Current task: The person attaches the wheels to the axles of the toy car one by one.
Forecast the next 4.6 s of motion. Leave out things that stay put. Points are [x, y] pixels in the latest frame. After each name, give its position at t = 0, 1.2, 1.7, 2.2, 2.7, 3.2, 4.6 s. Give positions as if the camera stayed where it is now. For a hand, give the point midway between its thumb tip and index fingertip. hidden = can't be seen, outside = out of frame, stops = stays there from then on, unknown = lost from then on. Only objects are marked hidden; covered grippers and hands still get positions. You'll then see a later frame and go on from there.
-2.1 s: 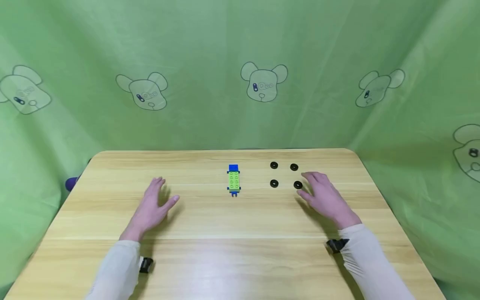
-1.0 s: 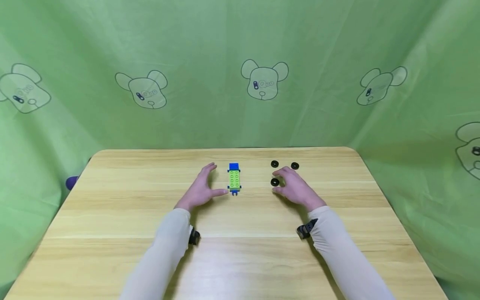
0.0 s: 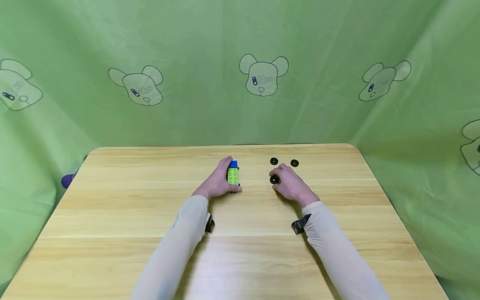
black toy wheel: [275, 179] [272, 177] [268, 178] [264, 177] [257, 180] [250, 183] [241, 187]
right hand: [282, 179] [281, 177] [278, 177] [274, 177] [267, 181] [261, 184] [251, 188]

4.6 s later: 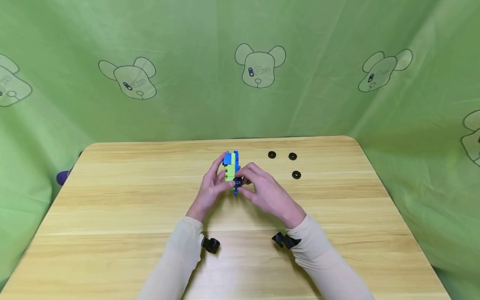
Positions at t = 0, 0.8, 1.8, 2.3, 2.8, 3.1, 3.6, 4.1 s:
right hand: [249, 183] [251, 177] [250, 177] [250, 178] [250, 179] [250, 183] [252, 182] [288, 173]

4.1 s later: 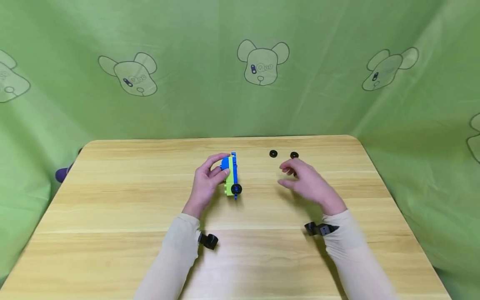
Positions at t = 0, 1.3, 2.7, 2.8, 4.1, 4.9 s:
black toy wheel: hidden [298, 173] [282, 172] [279, 172] [247, 168] [241, 170]
right hand: [290, 173] [308, 173] [291, 172] [289, 172] [258, 168] [251, 170]

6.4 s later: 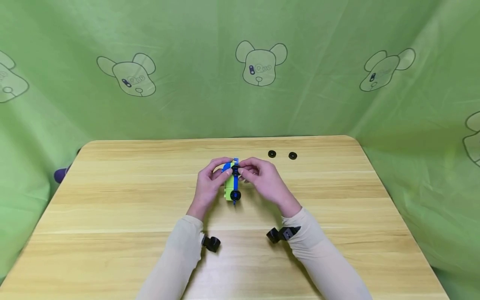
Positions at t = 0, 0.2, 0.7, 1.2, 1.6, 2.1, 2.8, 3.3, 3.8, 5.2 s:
green and blue toy car body: [231, 181] [231, 180] [232, 181] [232, 181] [233, 180] [231, 175] [228, 168] [230, 170] [232, 173] [230, 176]
black toy wheel: [235, 195] [235, 195] [237, 196] [237, 196] [238, 194] [238, 188] [239, 173] [241, 167] [241, 164] [238, 161]
black toy wheel: [235, 170] [235, 170] [237, 171] [236, 169] [237, 168] [233, 162] [223, 154] [223, 156] [227, 165] [236, 183]
left hand: [243, 164] [243, 164] [245, 166] [244, 165] [244, 168] [239, 165] [231, 161] [232, 162] [237, 162] [240, 171]
right hand: [250, 168] [249, 168] [251, 169] [250, 168] [252, 166] [253, 168] [251, 176] [253, 170] [255, 165] [262, 161]

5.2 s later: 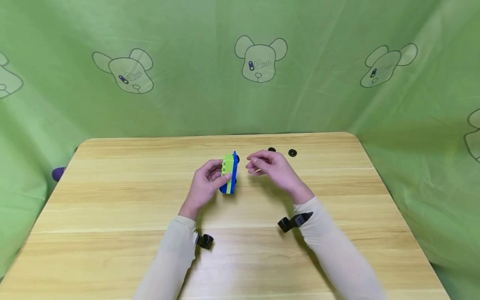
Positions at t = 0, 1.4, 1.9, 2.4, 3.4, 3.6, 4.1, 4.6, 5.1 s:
green and blue toy car body: [229, 174] [230, 180] [230, 181] [230, 181] [229, 181] [229, 181] [229, 181] [231, 182] [233, 183]
black toy wheel: [238, 159] [237, 166] [237, 167] [237, 167] [236, 167] [236, 167] [236, 168] [238, 167] [240, 169]
black toy wheel: [235, 181] [237, 189] [237, 191] [238, 191] [236, 190] [237, 191] [237, 191] [239, 191] [241, 193]
black toy wheel: [271, 150] [271, 150] [272, 150] [271, 151] [273, 157] [272, 160] [266, 166] [259, 169] [251, 169]
right hand: [262, 159] [280, 150] [280, 151] [280, 151] [284, 158] [282, 160] [276, 166] [269, 168] [261, 170]

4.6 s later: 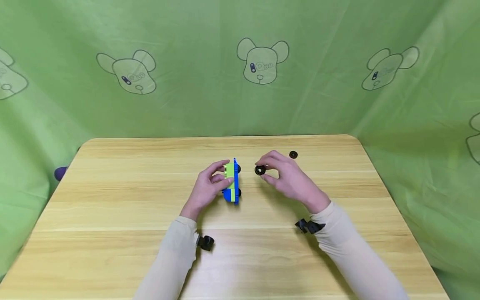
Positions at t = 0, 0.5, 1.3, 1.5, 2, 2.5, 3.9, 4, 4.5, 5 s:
black toy wheel: [260, 170] [252, 170] [243, 171] [243, 172] [241, 172] [240, 171] [238, 172] [239, 172] [239, 168] [241, 163]
right hand: [270, 170] [262, 171] [253, 173] [252, 172] [251, 173] [254, 167] [252, 170] [252, 170] [254, 167] [255, 163]

